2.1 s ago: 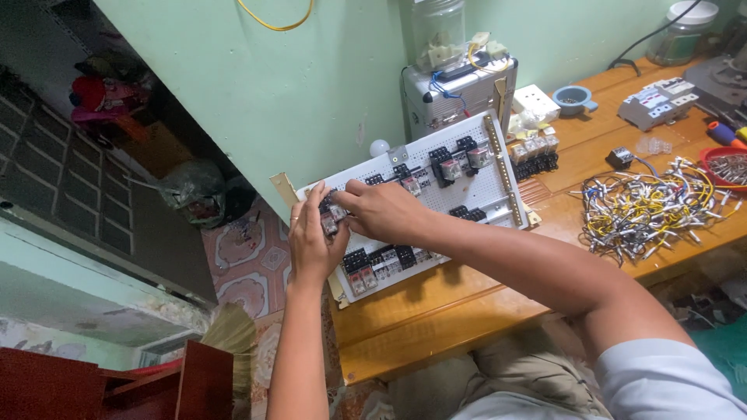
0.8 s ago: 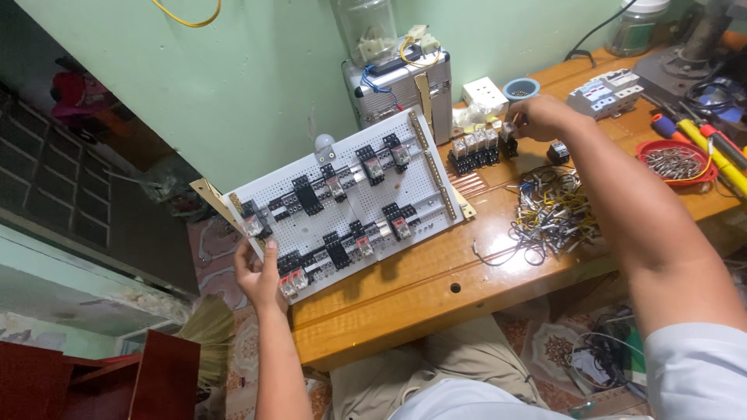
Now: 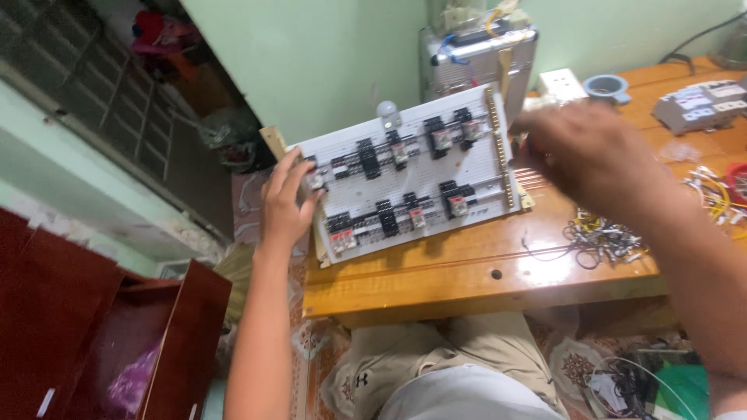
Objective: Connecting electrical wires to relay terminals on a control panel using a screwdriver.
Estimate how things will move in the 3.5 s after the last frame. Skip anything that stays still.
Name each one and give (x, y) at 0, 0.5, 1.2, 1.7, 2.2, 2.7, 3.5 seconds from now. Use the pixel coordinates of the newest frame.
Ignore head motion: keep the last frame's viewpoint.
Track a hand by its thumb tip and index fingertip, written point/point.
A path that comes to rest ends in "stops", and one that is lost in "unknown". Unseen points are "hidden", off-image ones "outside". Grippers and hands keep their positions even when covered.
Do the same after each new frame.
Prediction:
orange and blue screwdriver: (463, 169) (330, 220) (322, 205) (314, 190) (304, 171) (397, 228) (658, 171)
clear relay on black base: (314, 178) (314, 178) (314, 178) (323, 183) (334, 188) (349, 195) (616, 165)
left hand: (322, 192)/(314, 165) (307, 190)/(317, 158) (307, 189)/(315, 158) (301, 186)/(314, 166) (298, 186)/(306, 162) (358, 212)/(353, 194) (362, 256)/(337, 236)
right hand: (520, 160)/(519, 137) (345, 240)/(340, 238) (331, 227)/(333, 224) (307, 195)/(305, 179) (302, 183)/(297, 170) (392, 238)/(370, 218) (633, 171)/(634, 158)

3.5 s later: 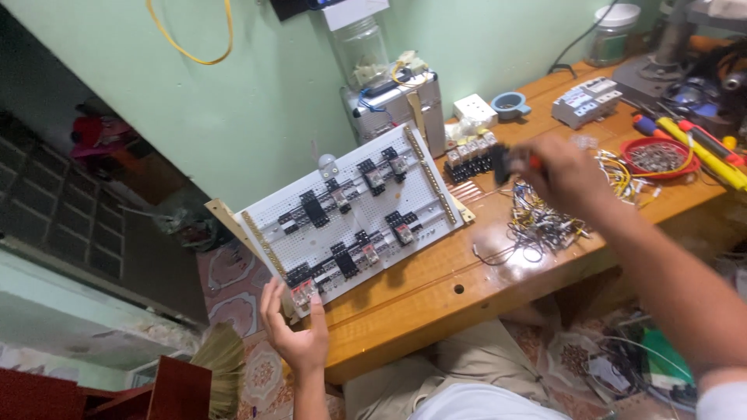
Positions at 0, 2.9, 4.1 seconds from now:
orange and blue screwdriver: (535, 162) hidden (326, 342)
clear relay on black base: (504, 165) (482, 160) (482, 160)
right hand: (517, 166)/(515, 156) (579, 341)/(595, 356) (330, 365)/(321, 360)

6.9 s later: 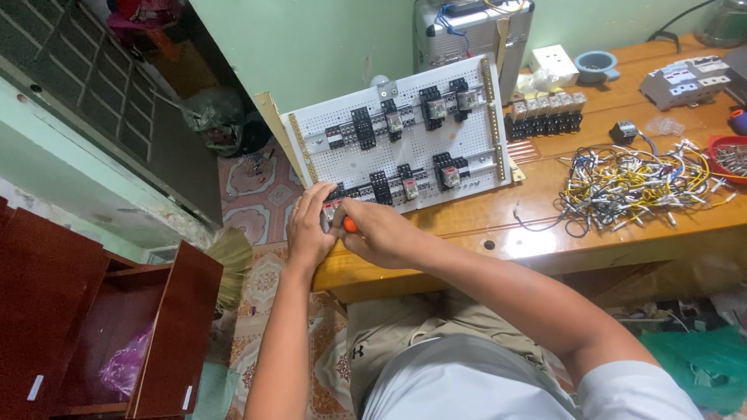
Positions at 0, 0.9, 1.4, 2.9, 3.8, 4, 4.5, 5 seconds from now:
orange and blue screwdriver: (349, 224) (336, 187) hidden (515, 90) (598, 87) (610, 87) (645, 56) (533, 133)
clear and red relay on black base: (338, 208) (336, 200) (335, 195) (493, 100) (605, 100) (592, 105) (585, 105) (585, 105)
left hand: (344, 223)/(336, 187) (346, 219)/(338, 185) (344, 207)/(336, 173) (350, 223)/(327, 185) (343, 214)/(335, 178) (344, 214)/(335, 178) (342, 215)/(334, 181) (338, 216)/(330, 179)
right hand: (345, 237)/(346, 228) (332, 201)/(329, 188) (334, 236)/(327, 235) (500, 105)/(507, 85) (617, 90)/(604, 89) (598, 98)/(595, 89) (633, 76)/(646, 64) (519, 150)/(511, 131)

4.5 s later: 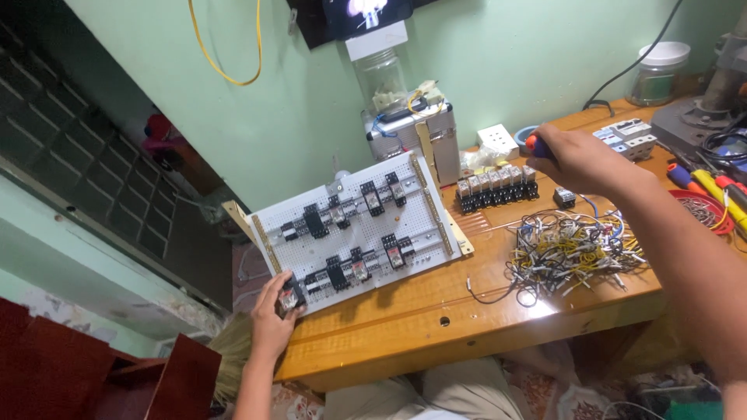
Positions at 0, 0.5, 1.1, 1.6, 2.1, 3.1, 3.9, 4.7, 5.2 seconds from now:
orange and blue screwdriver: (536, 145) (430, 227) (304, 325) (290, 328) (277, 317) (297, 312) (449, 237) (532, 156) (535, 155)
clear and red relay on black base: (289, 296) (289, 296) (289, 296) (289, 296) (289, 296) (289, 289) (413, 231) (530, 170) (530, 168)
left hand: (303, 305)/(291, 274) (299, 306)/(289, 273) (296, 312)/(281, 273) (290, 314)/(278, 274) (283, 313)/(282, 272) (297, 301)/(281, 273) (333, 307)/(311, 266) (326, 299)/(305, 270) (325, 296)/(306, 269)
right hand: (530, 162)/(541, 150) (423, 241)/(411, 226) (310, 346)/(307, 344) (296, 352)/(292, 348) (271, 321)/(279, 316) (280, 319)/(269, 311) (435, 249)/(420, 229) (534, 168)/(527, 158) (528, 167)/(522, 155)

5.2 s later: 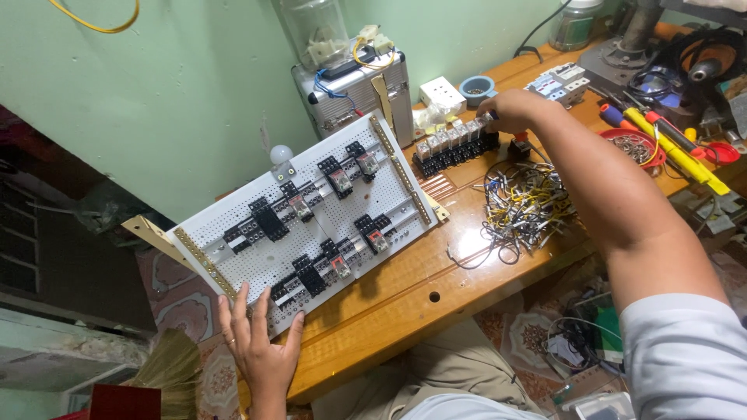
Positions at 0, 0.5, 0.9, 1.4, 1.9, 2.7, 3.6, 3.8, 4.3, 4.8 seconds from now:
orange and blue screwdriver: (493, 115) hidden hidden hidden hidden (413, 321) (336, 331) (335, 334) (328, 328) (325, 320)
left hand: (298, 316)/(268, 290) (296, 319)/(265, 294) (293, 319)/(266, 294) (291, 319)/(264, 294) (284, 319)/(261, 301) (280, 320)/(260, 300) (306, 300)/(294, 274) stops
right hand: (488, 129)/(478, 116) (435, 128)/(420, 129) (412, 161)/(418, 160) (420, 173)/(427, 172) (439, 164)/(423, 137) (408, 331)/(410, 305) (344, 351)/(342, 348) (348, 357)/(343, 354) (343, 352)/(343, 356) (324, 332)/(319, 330)

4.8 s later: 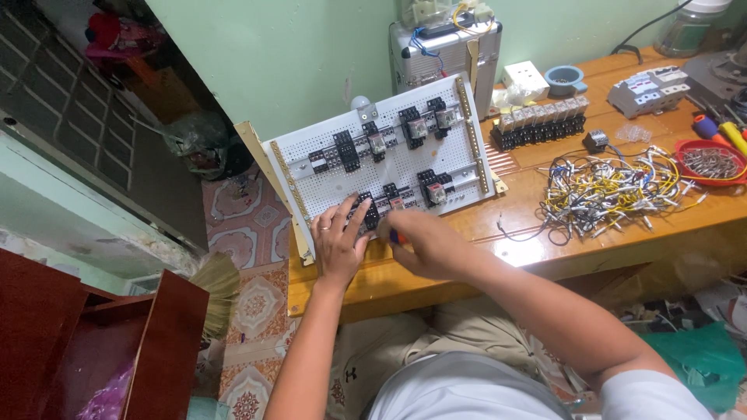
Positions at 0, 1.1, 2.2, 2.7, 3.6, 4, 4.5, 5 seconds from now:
orange and blue screwdriver: (394, 236) (390, 253) (376, 219) (449, 253) (486, 285) (566, 171) (502, 116) hidden
empty black relay socket: (369, 211) (369, 211) (369, 211) (368, 209) (463, 261) (534, 160) (495, 131) (489, 142)
left hand: (371, 232)/(369, 202) (371, 231)/(368, 201) (367, 233)/(363, 198) (375, 228)/(358, 193) (462, 276)/(464, 250) (398, 249)/(377, 220) (333, 245)/(304, 225) (329, 248)/(307, 231)
right hand: (391, 246)/(389, 242) (387, 256)/(385, 257) (377, 229)/(370, 232) (438, 263)/(434, 258) (457, 302)/(481, 249) (544, 186)/(550, 140) (499, 137)/(489, 112) (486, 153)/(490, 132)

